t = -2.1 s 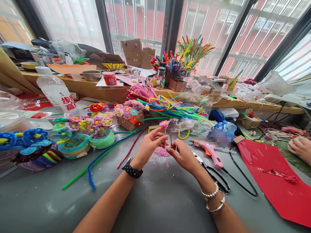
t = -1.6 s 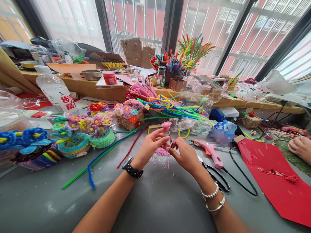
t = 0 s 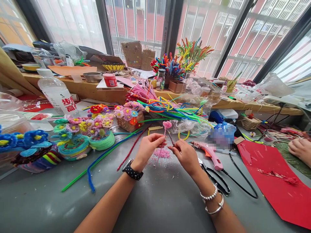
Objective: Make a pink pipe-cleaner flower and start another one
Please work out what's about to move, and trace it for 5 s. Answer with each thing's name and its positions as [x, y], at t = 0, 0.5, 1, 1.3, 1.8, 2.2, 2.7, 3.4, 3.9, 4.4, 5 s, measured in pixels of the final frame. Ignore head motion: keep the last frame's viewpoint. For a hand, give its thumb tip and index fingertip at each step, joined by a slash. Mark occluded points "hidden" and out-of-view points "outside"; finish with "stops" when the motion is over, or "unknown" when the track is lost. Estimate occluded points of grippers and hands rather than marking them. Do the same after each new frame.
pink pipe-cleaner flower: [167, 125] [171, 126] [168, 126] [164, 123] [169, 128] [159, 124] [162, 134] [121, 80] [130, 94] [131, 91] [133, 101]
small silver scissors: [172, 140] [172, 142] [171, 142] [174, 142] [170, 149] [165, 149] stops
left hand: [167, 138]/[166, 138] [169, 139]/[170, 140] [168, 139]/[169, 141] [166, 137]/[165, 137] [165, 138]/[165, 138] [164, 135]/[163, 134] [166, 139]/[167, 138] [126, 85]/[125, 88] [135, 97]/[131, 99] [136, 94]/[132, 97] [137, 107]/[134, 107]
right hand: [172, 147]/[175, 152] [166, 149]/[173, 155] [167, 147]/[176, 155] [172, 147]/[177, 154] [173, 147]/[171, 149] [163, 152]/[164, 155] [166, 151]/[167, 154] [167, 149]/[166, 144] stops

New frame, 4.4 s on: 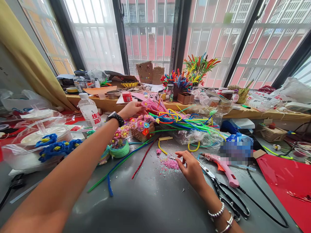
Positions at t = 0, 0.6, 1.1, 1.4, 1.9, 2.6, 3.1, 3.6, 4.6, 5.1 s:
pink pipe-cleaner flower: [144, 106] [146, 114] [149, 118] [146, 120] [148, 118] stops
left hand: [148, 109]/[145, 111] [149, 120]/[146, 119] [150, 118]/[145, 121] [150, 116]/[145, 119] [148, 105]/[148, 103] [153, 105]/[153, 107] [148, 100]/[148, 101] [151, 107]/[151, 105] [153, 101]/[152, 96] [151, 107]/[151, 104]
right hand: [178, 160]/[175, 155] [179, 160]/[175, 155] [178, 160]/[175, 155] [177, 160]/[174, 155] [175, 161]/[176, 167] stops

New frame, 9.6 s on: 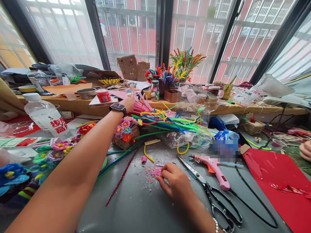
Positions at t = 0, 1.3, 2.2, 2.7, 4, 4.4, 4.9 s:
small silver scissors: [160, 166] [165, 172] stops
pink pipe cleaner: hidden [138, 102] [127, 100] hidden [178, 149] [175, 150] [176, 151]
pink pipe cleaner: hidden [138, 104] [128, 103] hidden [177, 150] [173, 151] [171, 139]
left hand: [134, 105]/[135, 101] [137, 104]/[135, 108] [119, 93]/[116, 96] unknown
right hand: [159, 177]/[161, 181] [152, 128]/[157, 111] [160, 120]/[159, 120] [155, 127]/[158, 117] [197, 145]/[188, 144] [191, 147]/[187, 147] [194, 146]/[190, 147]

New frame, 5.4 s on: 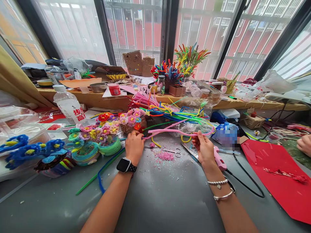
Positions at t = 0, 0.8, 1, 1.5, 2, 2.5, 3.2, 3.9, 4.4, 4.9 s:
pink pipe cleaner: [177, 131] [172, 177] [163, 179] [163, 151] [166, 148] [169, 144] [169, 143] [168, 146] [168, 146] [167, 143]
small pink fluff clump: [152, 146] [153, 146] [154, 147] [150, 134] [160, 145] [164, 150] [164, 150] [221, 126] [235, 128] hidden
left hand: [144, 138]/[144, 137] [152, 145]/[157, 145] [152, 146]/[156, 148] [153, 136]/[151, 134] [164, 146]/[163, 143] [166, 150]/[164, 150] [165, 150]/[163, 148] [158, 150]/[159, 148] [156, 152]/[157, 150] [151, 149]/[156, 148]
right hand: [198, 132]/[196, 134] [176, 151]/[175, 155] [173, 153]/[173, 157] [179, 142]/[178, 142] [169, 151]/[169, 139] [165, 154]/[163, 149] [166, 151]/[163, 150] [221, 128]/[220, 127] [235, 128]/[231, 127] [186, 134]/[186, 137]

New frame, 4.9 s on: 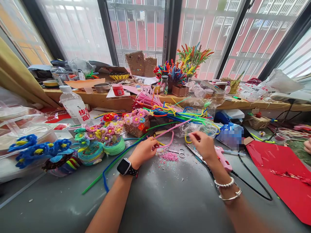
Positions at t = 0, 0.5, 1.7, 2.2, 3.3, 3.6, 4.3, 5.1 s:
pink pipe cleaner: [171, 144] [178, 144] [173, 149] [173, 148] [174, 145] [172, 144] [173, 147] [177, 145]
left hand: [155, 149]/[159, 149] [168, 151]/[171, 150] [166, 145]/[167, 146] [166, 147]/[166, 147] [169, 146]/[169, 148] [164, 140]/[167, 140] [169, 147]/[173, 145] [169, 149]/[169, 155]
right hand: [190, 134]/[190, 138] [182, 141]/[181, 142] [179, 145]/[178, 152] [176, 151]/[179, 156] [184, 142]/[182, 145] [180, 143]/[180, 150] [178, 145]/[178, 145] [193, 140]/[195, 137]

